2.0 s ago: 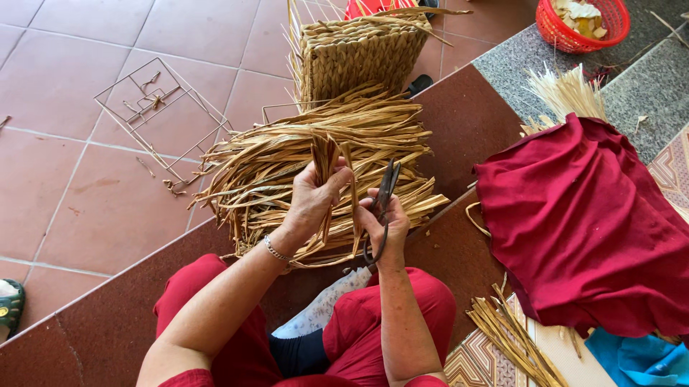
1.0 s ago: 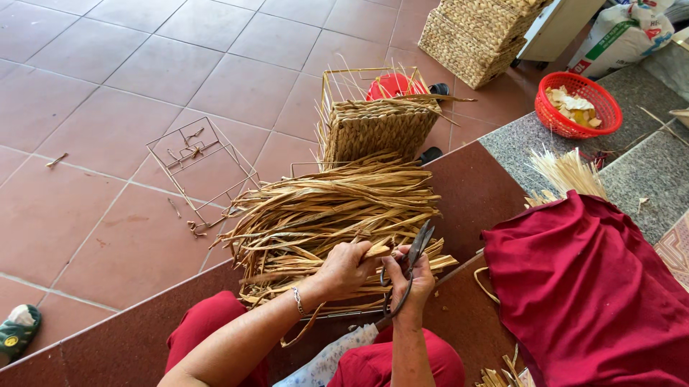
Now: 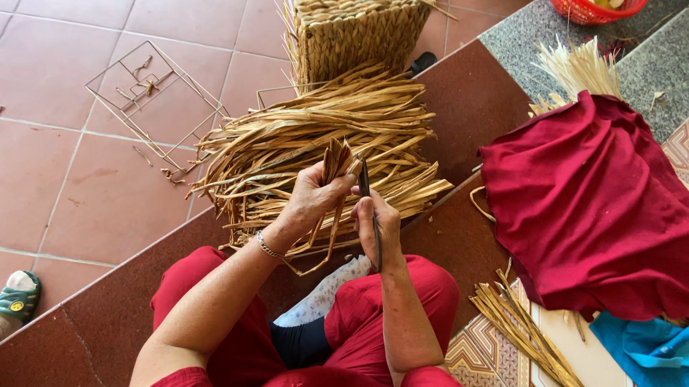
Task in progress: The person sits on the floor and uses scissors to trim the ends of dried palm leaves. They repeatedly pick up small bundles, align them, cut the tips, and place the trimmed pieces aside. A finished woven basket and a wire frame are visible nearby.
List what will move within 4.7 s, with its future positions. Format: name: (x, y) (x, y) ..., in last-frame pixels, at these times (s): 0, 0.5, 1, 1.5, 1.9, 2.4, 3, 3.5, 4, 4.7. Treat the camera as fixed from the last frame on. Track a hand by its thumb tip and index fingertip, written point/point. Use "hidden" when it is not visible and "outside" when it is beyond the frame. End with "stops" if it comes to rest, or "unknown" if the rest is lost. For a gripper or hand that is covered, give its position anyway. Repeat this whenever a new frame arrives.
black metal scissors: (368, 206) (367, 209) (371, 207) (455, 202) (449, 204) (437, 199) (411, 191) (374, 196) (370, 206) (417, 193)
bundle of dried palm leaves: (334, 170) (333, 170) (339, 172) (341, 157) (370, 157) (372, 161) (355, 165) (311, 157) (321, 171) (273, 155)
left hand: (351, 176)/(355, 173) (350, 176)/(350, 183) (355, 182)/(357, 186) (359, 170)/(355, 164) (379, 158)/(377, 157) (377, 164)/(376, 163) (377, 176)/(375, 168) (337, 163)/(341, 158) (345, 178)/(341, 174) (304, 156)/(312, 152)
right hand: (365, 198)/(353, 190) (363, 200)/(355, 193) (369, 200)/(358, 196) (457, 183)/(442, 186) (445, 184)/(436, 187) (431, 180)/(428, 178) (389, 188)/(391, 177) (374, 189)/(355, 180) (363, 196)/(354, 187) (435, 184)/(405, 177)

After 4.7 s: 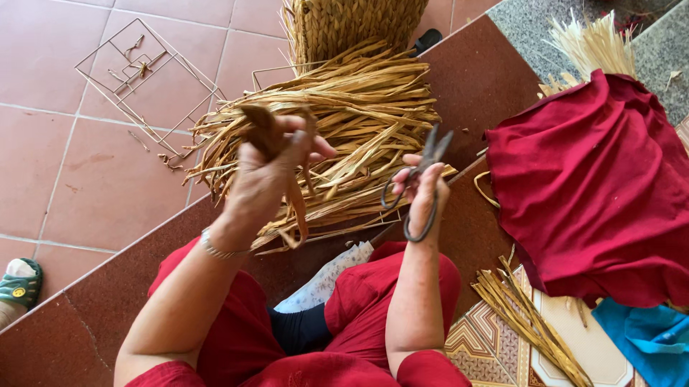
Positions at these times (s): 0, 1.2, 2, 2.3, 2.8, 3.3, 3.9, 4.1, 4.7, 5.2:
black metal scissors: (421, 177) (420, 176) (428, 172) (400, 179) (382, 178) (351, 189) (353, 192) (353, 192) (394, 183) (457, 192)
bundle of dried palm leaves: (269, 138) (358, 132) (338, 175) (340, 173) (331, 164) (312, 149) (315, 150) (316, 153) (312, 154) (350, 150)
left hand: (301, 138)/(310, 134) (367, 141)/(362, 135) (348, 192)/(344, 193) (361, 191)/(359, 181) (351, 175)/(348, 181) (335, 158)/(336, 157) (340, 158)/(336, 167) (341, 163)/(342, 166) (333, 164)/(335, 167) (356, 161)/(348, 154)
right hand: (440, 168)/(408, 160) (408, 163)/(408, 168) (409, 163)/(415, 154) (373, 175)/(386, 163) (367, 172)/(369, 164) (350, 184)/(337, 172) (351, 188)/(340, 177) (352, 188)/(344, 175) (418, 175)/(382, 168) (479, 177)/(452, 170)

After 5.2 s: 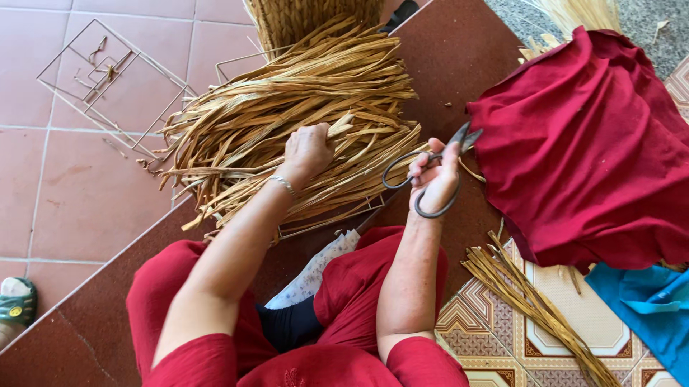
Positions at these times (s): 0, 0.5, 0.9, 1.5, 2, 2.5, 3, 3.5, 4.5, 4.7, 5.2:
black metal scissors: (439, 166) (391, 161) (375, 159) (332, 171) (334, 175) (365, 160) (339, 126) (327, 156) stops
bundle of dried palm leaves: (328, 132) (324, 170) (306, 161) (282, 136) (295, 143) (298, 147) (310, 142) (264, 150) outside (558, 334) (531, 312)
left hand: (336, 143)/(327, 137) (336, 180)/(328, 180) (326, 172)/(330, 170) (306, 141)/(304, 140) (315, 152)/(312, 149) (315, 149)/(316, 154) (328, 156)/(328, 146) (280, 145)/(284, 138) (273, 188)/(268, 155) (272, 187)/(267, 156) (287, 190)/(284, 159)
right hand: (461, 148)/(434, 144) (377, 149)/(377, 146) (350, 164)/(355, 148) (329, 163)/(315, 158) (328, 166)/(317, 165) (344, 147)/(348, 149) (323, 141)/(327, 117) (266, 200)/(250, 198) outside (550, 325)/(557, 316) (482, 292)/(503, 274)

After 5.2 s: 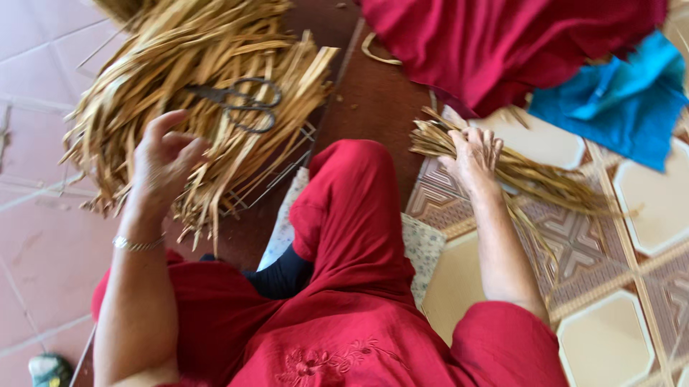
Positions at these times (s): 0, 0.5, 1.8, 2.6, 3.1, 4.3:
black metal scissors: (233, 100) (232, 93) (326, 25) (312, 40) (261, 81) (310, 55)
small bunch of dried palm leaves: hidden hidden hidden (190, 61) (224, 131) (216, 46)
left hand: (201, 143)/(184, 116) (231, 135)/(228, 131) (197, 167)/(183, 143) (226, 78)/(214, 71) (232, 137)/(225, 136) (226, 49)/(221, 49)
right hand: (437, 157)/(447, 130) (245, 103)/(236, 82) (343, 12)/(311, 15) (299, 34)/(298, 32) (240, 85)/(246, 75) (296, 43)/(294, 48)

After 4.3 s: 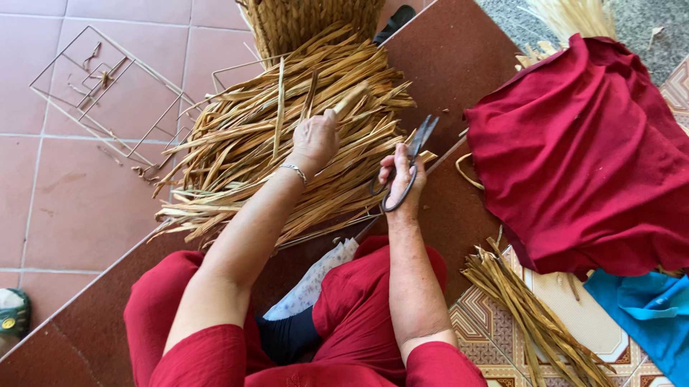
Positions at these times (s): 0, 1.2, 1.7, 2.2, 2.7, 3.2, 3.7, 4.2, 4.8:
black metal scissors: (409, 161) (320, 154) (304, 181) (308, 186) (333, 177) (366, 159) (352, 161) (381, 158) (379, 158)
small bunch of dried palm leaves: (332, 116) (275, 142) (269, 142) (276, 144) (278, 145) (179, 67) (270, 85) (287, 177) (264, 98)
left hand: (339, 123)/(334, 120) (288, 153)/(290, 152) (282, 149)/(282, 151) (290, 153)/(287, 157) (289, 151)/(289, 158) (205, 86)/(174, 58) (280, 95)/(275, 95) (301, 190)/(298, 180) (279, 100)/(278, 107)
right hand: (402, 148)/(397, 149) (316, 152)/(305, 145) (298, 182)/(289, 167) (302, 186)/(297, 176) (341, 169)/(317, 172) (388, 143)/(349, 150) (361, 150)/(337, 154) (357, 153)/(364, 137) (360, 144)/(360, 139)

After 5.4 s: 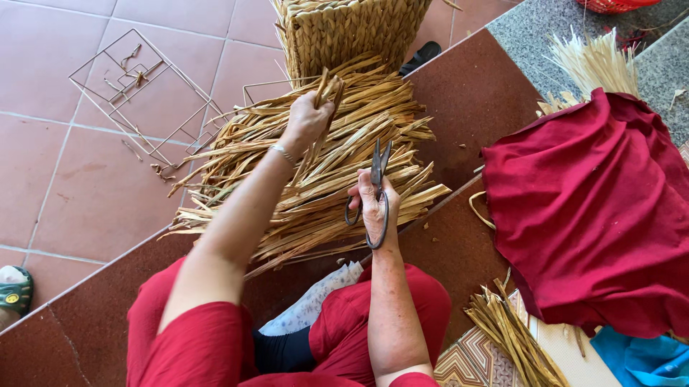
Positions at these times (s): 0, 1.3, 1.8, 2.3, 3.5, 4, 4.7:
black metal scissors: (375, 188) (334, 206) (332, 207) (332, 205) (407, 189) (348, 206) (444, 200)
small bunch of dried palm leaves: (324, 97) (294, 164) (291, 162) (292, 164) (249, 140) (81, 124) (356, 143)
left hand: (337, 100)/(335, 103) (315, 173)/(318, 173) (314, 169)/(314, 173) (314, 173)/(315, 176) (271, 158)/(277, 152) (91, 90)/(97, 93) (373, 163)/(363, 161)
right hand: (363, 175)/(357, 175) (328, 197)/(322, 198) (326, 202)/(319, 193) (328, 203)/(320, 196) (429, 175)/(394, 173) (330, 201)/(347, 191) (472, 193)/(441, 176)

